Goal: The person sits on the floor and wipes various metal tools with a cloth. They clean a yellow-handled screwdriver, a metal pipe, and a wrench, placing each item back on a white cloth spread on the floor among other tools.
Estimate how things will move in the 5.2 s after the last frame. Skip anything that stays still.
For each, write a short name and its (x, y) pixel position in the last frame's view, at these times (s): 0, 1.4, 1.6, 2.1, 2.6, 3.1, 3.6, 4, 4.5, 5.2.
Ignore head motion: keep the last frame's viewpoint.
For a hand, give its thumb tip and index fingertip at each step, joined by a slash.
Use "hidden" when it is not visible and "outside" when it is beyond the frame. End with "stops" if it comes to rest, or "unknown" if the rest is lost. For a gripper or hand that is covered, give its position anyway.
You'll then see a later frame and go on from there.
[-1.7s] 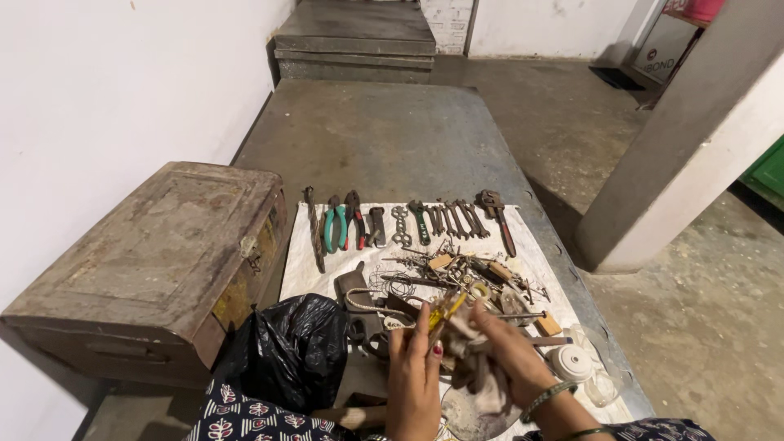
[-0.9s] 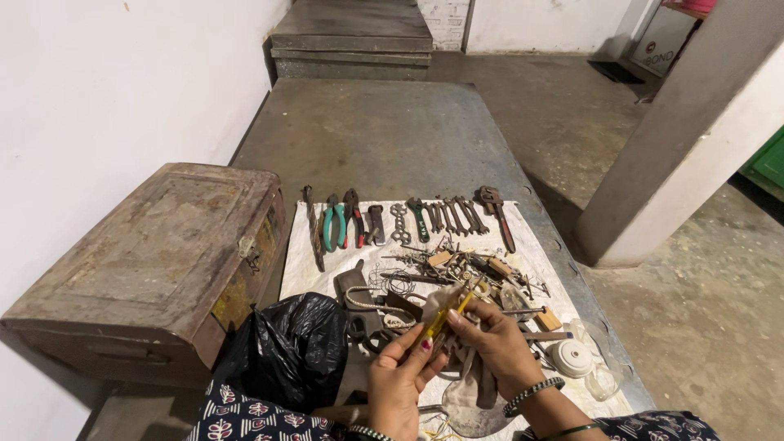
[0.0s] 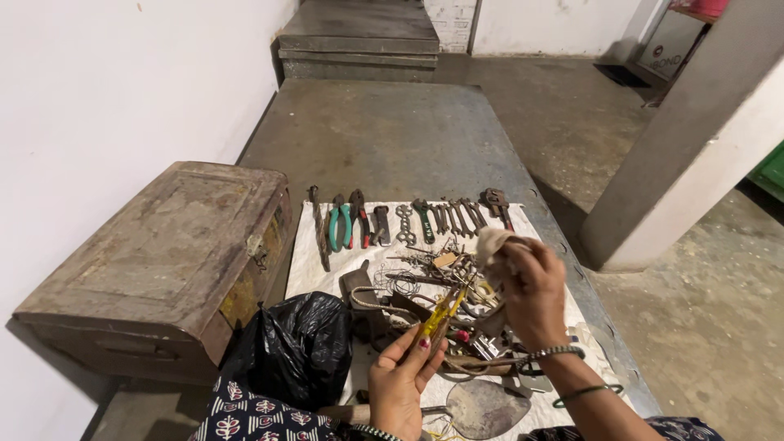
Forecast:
yellow-handled screwdriver: (435, 318) (418, 315) (423, 314) (424, 314) (423, 295) (406, 264) (391, 242) (387, 236) (396, 229) (402, 229)
brown-handled screwdriver with yellow shaft: (446, 320) (428, 316) (431, 317) (433, 313) (434, 295) (426, 262) (403, 243) (395, 236) (403, 232) (411, 236)
beige wiping rag: (496, 251) (463, 411) (453, 407) (453, 407) hidden hidden hidden hidden hidden hidden
left hand: (424, 341)/(425, 328) (411, 339)/(410, 329) (416, 340)/(414, 329) (419, 339)/(413, 328) (423, 320)/(418, 312) (409, 279)/(410, 274) (394, 252)/(393, 250) (390, 242)/(389, 241) (393, 236)/(389, 232) (397, 234)/(398, 228)
right hand: (495, 273)/(501, 253) (459, 402)/(462, 368) (447, 361)/(445, 352) (431, 335)/(429, 330) (435, 315)/(427, 311) (424, 276)/(418, 270) (408, 250)/(406, 246) (402, 241)/(399, 240) (401, 235)/(400, 236) (410, 238)/(409, 237)

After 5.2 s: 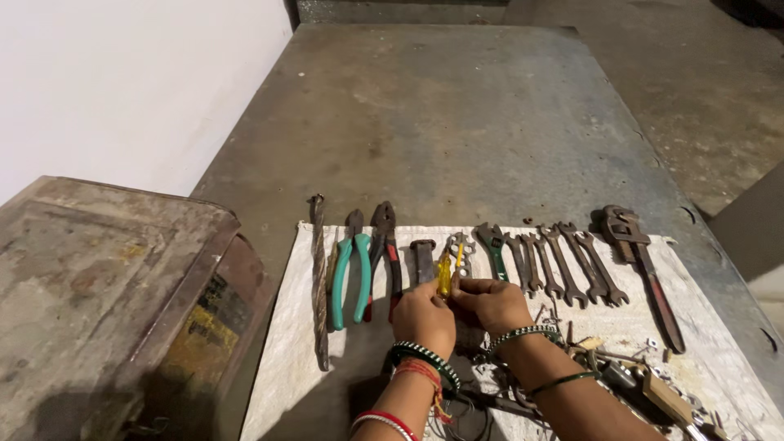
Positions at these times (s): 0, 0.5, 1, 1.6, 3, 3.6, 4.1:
brown-handled screwdriver with yellow shaft: (457, 271) (487, 278) stops
short metal pipe: hidden hidden hidden hidden (639, 407) outside outside
left hand: (436, 293)/(438, 279) (468, 361)/(468, 327) (517, 424)/(511, 390) (560, 417)/(545, 381) outside outside outside
right hand: (457, 291)/(456, 284) (482, 359)/(474, 323) (546, 410)/(531, 391) (568, 376)/(554, 352) (657, 421)/(660, 397) outside outside

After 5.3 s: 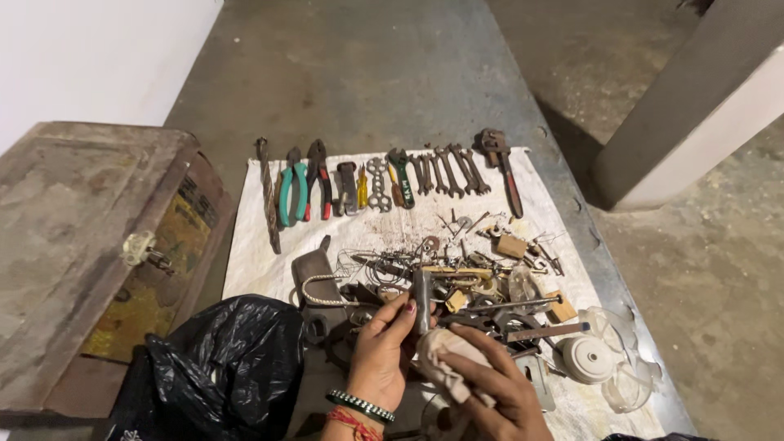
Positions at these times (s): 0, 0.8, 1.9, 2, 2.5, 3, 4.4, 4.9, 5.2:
beige wiping rag: (448, 360) (440, 344) (469, 365) (475, 340) (463, 331) (456, 347) (433, 400) hidden hidden
short metal pipe: (423, 301) (421, 295) (425, 308) (430, 313) (438, 326) (435, 301) (416, 311) (432, 310) (438, 297)
left hand: (412, 310)/(419, 296) (412, 311)/(414, 291) (424, 318)/(426, 300) (434, 323)/(440, 308) (445, 334)/(449, 325) (427, 340)/(435, 310) (411, 321)/(411, 303) (428, 327)/(421, 307) (437, 316)/(430, 297)
right hand: (463, 392)/(443, 356) (456, 375)/(422, 347) (483, 370)/(454, 344) (481, 344)/(474, 310) (467, 346)/(463, 302) (463, 369)/(448, 324) (441, 421)/(421, 385) (455, 335)/(448, 321) (445, 318)/(445, 303)

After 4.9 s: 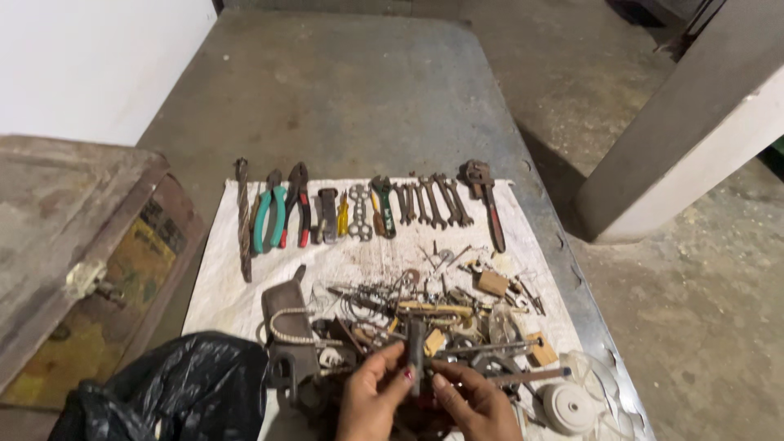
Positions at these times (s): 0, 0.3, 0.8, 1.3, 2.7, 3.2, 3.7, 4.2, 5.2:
short metal pipe: (415, 353) (422, 338) (418, 258) (402, 234) stops
shiny silver wrench: hidden hidden hidden hidden (500, 289) (500, 289) (500, 289) (509, 300) (482, 312)
left hand: (411, 372)/(404, 349) (420, 359)/(415, 337) (411, 275)/(412, 263) (402, 260)/(399, 251) (435, 410)/(435, 372) (498, 320)/(498, 303) (499, 314)/(503, 304) (498, 274)/(498, 274) (466, 324)/(471, 315)
right hand: (439, 383)/(432, 367) (429, 363)/(429, 345) (423, 267)/(423, 258) (407, 244)/(417, 237) (486, 396)/(483, 375) (547, 322)/(540, 312) (542, 335)/(526, 323) (546, 324)/(538, 319) (521, 304)/(508, 301)

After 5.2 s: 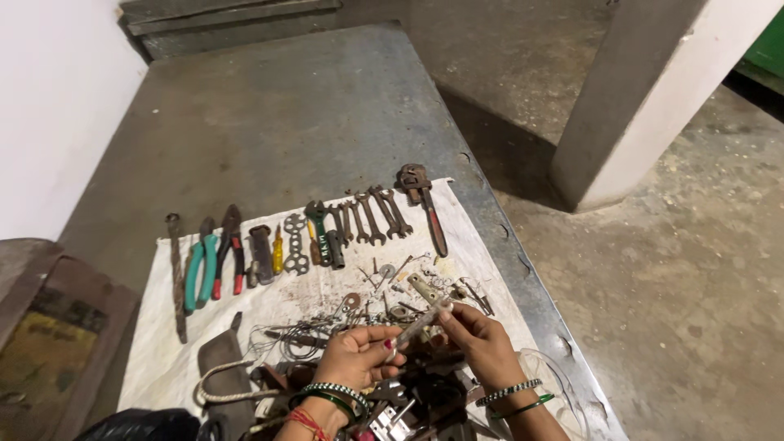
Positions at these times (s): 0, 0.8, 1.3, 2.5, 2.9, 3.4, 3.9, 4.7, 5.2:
shiny silver wrench: (418, 325) (383, 410) outside (325, 424) outside outside outside outside outside
left hand: (390, 347)/(398, 334) outside outside outside outside outside outside outside outside
right hand: (443, 316)/(434, 312) (402, 427)/(392, 402) outside outside outside outside outside outside outside

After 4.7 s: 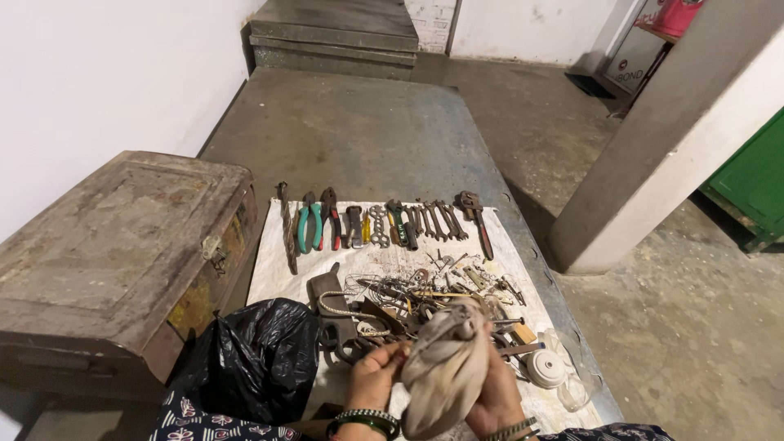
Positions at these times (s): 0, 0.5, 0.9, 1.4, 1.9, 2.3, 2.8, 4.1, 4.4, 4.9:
beige wiping rag: (446, 365) (427, 354) (423, 356) (430, 341) (444, 349) (441, 369) (457, 385) (455, 351) (472, 350) (410, 393)
shiny silver wrench: (412, 350) (401, 344) (405, 357) (411, 349) (417, 342) (427, 343) (431, 352) (416, 335) (412, 321) (396, 312)
left hand: (404, 354)/(408, 343) (385, 341)/(397, 338) (401, 361)/(399, 360) (398, 354)/(405, 345) (395, 349)/(401, 343) (399, 348)/(405, 344) (406, 357)/(412, 355) (390, 348)/(398, 341) (384, 345)/(389, 337) (373, 339)/(376, 332)
right hand: (484, 332)/(454, 326) (424, 366)/(427, 336) (429, 369)/(424, 343) (406, 359)/(404, 334) (452, 331)/(449, 310) (467, 333)/(461, 318) (460, 328)/(465, 338) (491, 316)/(484, 309) (524, 336)/(500, 321) (448, 374)/(434, 363)

